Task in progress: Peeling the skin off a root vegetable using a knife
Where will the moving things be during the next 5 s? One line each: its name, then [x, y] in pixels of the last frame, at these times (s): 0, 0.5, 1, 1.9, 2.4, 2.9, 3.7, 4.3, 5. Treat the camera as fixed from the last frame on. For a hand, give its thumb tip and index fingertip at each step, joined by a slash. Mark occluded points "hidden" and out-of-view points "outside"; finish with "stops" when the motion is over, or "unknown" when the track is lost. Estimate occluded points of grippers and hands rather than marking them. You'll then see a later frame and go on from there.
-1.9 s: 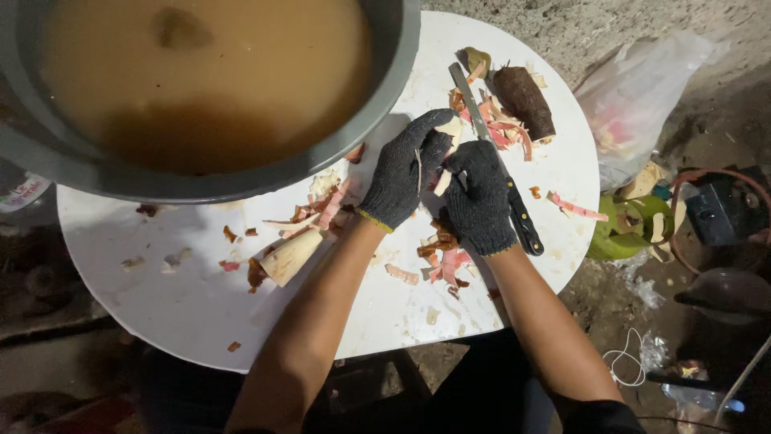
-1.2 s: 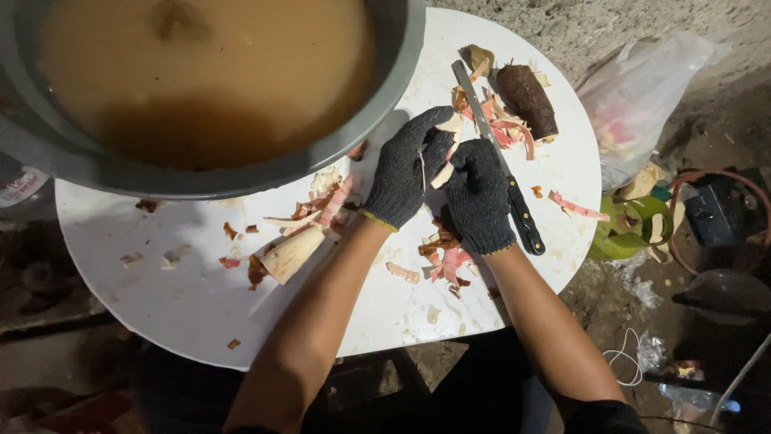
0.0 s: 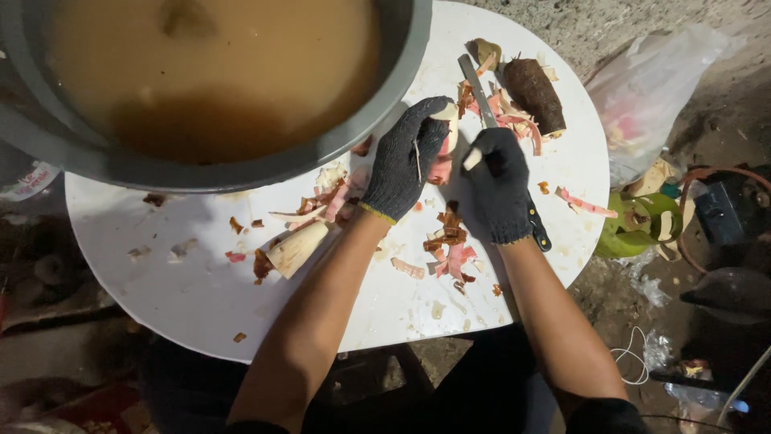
partly peeled pink and white cassava piece: [442, 143] [440, 143] [438, 142] [432, 139] [431, 143] [431, 142] [427, 142] [427, 142] [446, 153]
left hand: [442, 128]/[441, 105] [445, 130]/[438, 105] [442, 127]/[436, 106] [422, 119]/[418, 97] [428, 123]/[420, 96] [418, 121]/[425, 101] [422, 119]/[414, 94] [428, 118]/[420, 91] [439, 137]/[445, 112]
right hand: [468, 149]/[484, 145] [445, 160]/[457, 143] [439, 155]/[450, 156] [430, 166]/[449, 151] [433, 178]/[440, 180] [427, 180]/[442, 176] [425, 185]/[438, 172] [420, 189]/[434, 182] [472, 153]/[487, 128]

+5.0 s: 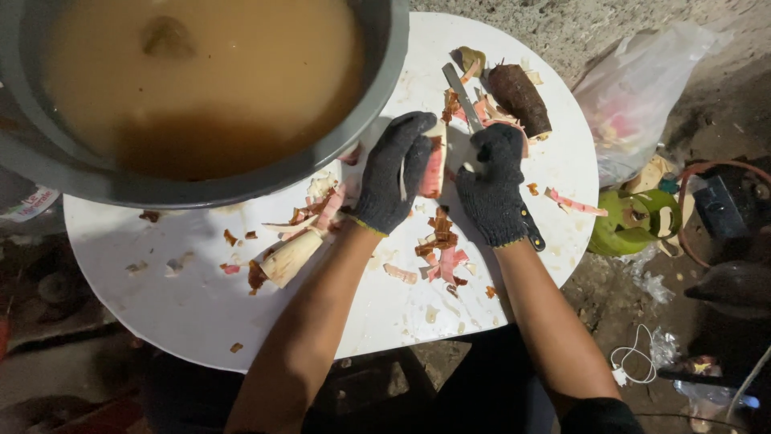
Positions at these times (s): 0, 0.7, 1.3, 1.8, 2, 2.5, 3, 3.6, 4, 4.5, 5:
partly peeled pink and white cassava piece: [432, 159] [440, 152] [454, 162] [445, 152] [454, 156] [443, 151] [440, 147] [442, 145] [447, 148] stops
left hand: [425, 144]/[430, 120] [450, 161]/[443, 137] [460, 168]/[457, 146] [462, 162]/[454, 141] [457, 154]/[454, 147] [455, 164]/[445, 139] [462, 149]/[451, 130] [457, 151]/[445, 129] [458, 157]/[455, 140] [460, 160]/[450, 140] [462, 161]/[455, 136]
right hand: [461, 158]/[474, 133] [441, 166]/[453, 151] [438, 171]/[455, 150] [440, 167]/[460, 157] [446, 181]/[467, 163] [440, 162]/[461, 155] [437, 165]/[460, 159] [434, 154]/[453, 151] [446, 160]/[460, 146] [445, 168]/[462, 159] [438, 167]/[468, 152]

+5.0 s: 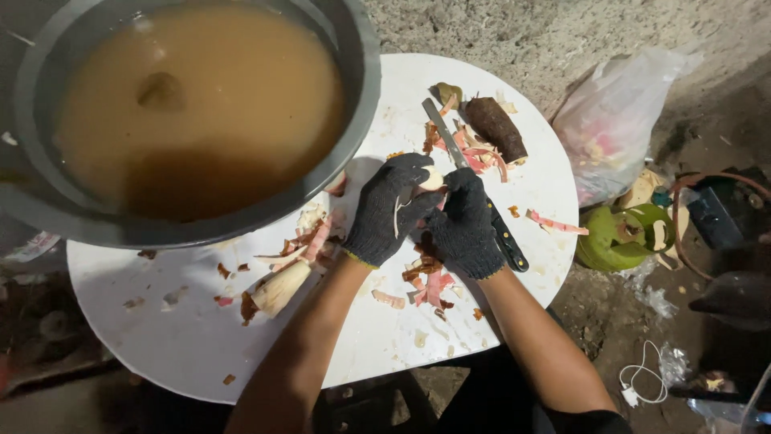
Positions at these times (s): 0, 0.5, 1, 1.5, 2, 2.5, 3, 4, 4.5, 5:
partly peeled pink and white cassava piece: [430, 182] [424, 216] [419, 220] [419, 219] [421, 214] [418, 214] stops
left hand: [439, 191]/[431, 169] [436, 193]/[436, 177] [435, 186]/[430, 174] [428, 185]/[427, 175] [424, 184]/[422, 168] [427, 185]/[425, 168] [420, 182]/[418, 167] [422, 184]/[419, 169] [417, 181]/[411, 162] [419, 178]/[415, 163]
right hand: [421, 196]/[449, 180] [436, 192]/[437, 178] [434, 196]/[445, 190] [429, 196]/[441, 191] [429, 195]/[440, 180] [429, 205]/[442, 189] [427, 206]/[438, 194] [426, 196]/[438, 188] [416, 200]/[428, 196] [428, 199]/[433, 186]

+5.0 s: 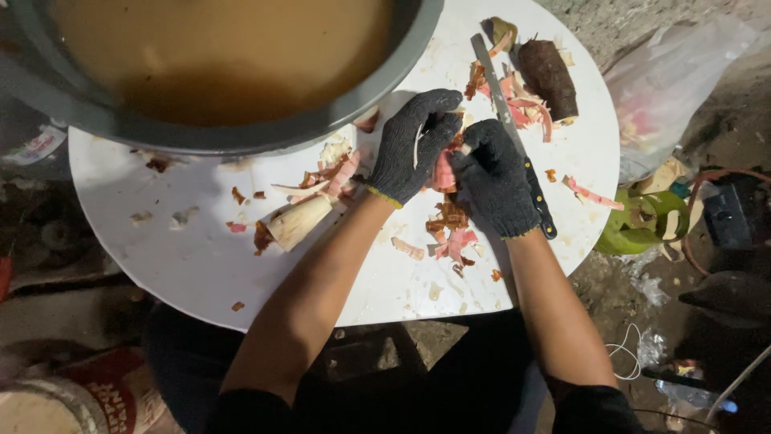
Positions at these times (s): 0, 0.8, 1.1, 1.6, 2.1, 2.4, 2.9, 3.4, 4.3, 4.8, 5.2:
partly peeled pink and white cassava piece: [446, 157] [444, 152] [445, 152] [443, 151] [442, 148] [442, 146] [441, 142] [440, 138] [442, 146] stops
left hand: [457, 120]/[456, 101] [455, 115]/[453, 96] [453, 117]/[448, 96] [450, 114]/[447, 97] [452, 113]/[450, 95] [447, 112]/[445, 93] [448, 115]/[445, 91] [452, 128]/[445, 86] [449, 185]/[457, 117] [446, 172]/[452, 111] [442, 177]/[454, 115]
right hand: [461, 145]/[470, 131] [459, 151]/[463, 146] [465, 147]/[465, 143] [457, 149]/[462, 148] [460, 148]/[459, 158] [450, 164]/[459, 142] [436, 167]/[445, 147] [458, 154]/[461, 149] [444, 162]/[457, 160] [455, 150]/[459, 157] [446, 171]/[452, 172]

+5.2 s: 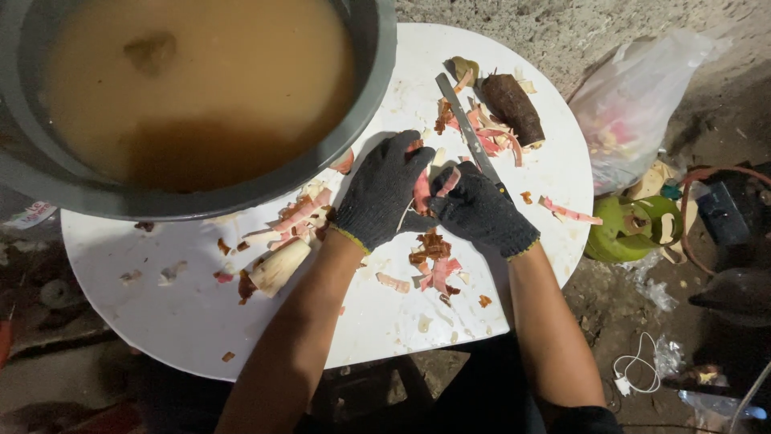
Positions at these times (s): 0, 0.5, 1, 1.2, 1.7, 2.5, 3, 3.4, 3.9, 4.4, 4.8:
long pink peel strip: [449, 182] [432, 212] [439, 211] [418, 237] stops
left hand: [424, 210]/[428, 151] [416, 163]/[431, 142] [425, 199]/[430, 143] [426, 184]/[427, 142] [423, 164]/[427, 138] [424, 200]/[416, 140] [434, 209]/[421, 132] [430, 208]/[420, 132] [426, 189]/[421, 162] [424, 190]/[413, 171] [428, 188]/[411, 172]
right hand: [425, 205]/[431, 205] [425, 203]/[431, 200] [428, 201]/[435, 195] [430, 201]/[437, 194] [427, 199]/[434, 190] [432, 196]/[436, 190] [446, 181]/[453, 181] [517, 145]/[529, 142] [426, 190]/[433, 168] [438, 192]/[444, 178] [427, 188]/[447, 172]

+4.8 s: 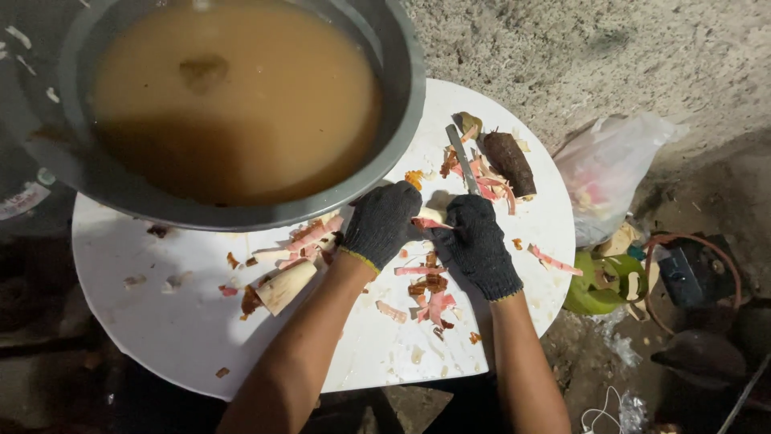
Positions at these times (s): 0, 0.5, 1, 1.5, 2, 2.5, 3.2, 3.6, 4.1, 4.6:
partly peeled pink and white cassava piece: [425, 218] [425, 216] [424, 214] [420, 208] [435, 221] [443, 238] stops
left hand: [430, 224]/[416, 207] [429, 230]/[425, 196] [433, 222]/[420, 208] [433, 224]/[421, 169] [431, 226]/[424, 192] [448, 233]/[442, 202] [449, 283]/[452, 203] [448, 278]/[451, 201] [451, 275]/[460, 202] [452, 273]/[461, 201]
right hand: [431, 224]/[450, 211] [428, 224]/[443, 208] [433, 220]/[449, 212] [442, 218]/[459, 218] [432, 227]/[452, 206] [445, 213]/[455, 197] [454, 205]/[457, 207] [449, 210]/[455, 199] [457, 213]/[461, 214] [468, 203]/[468, 206]

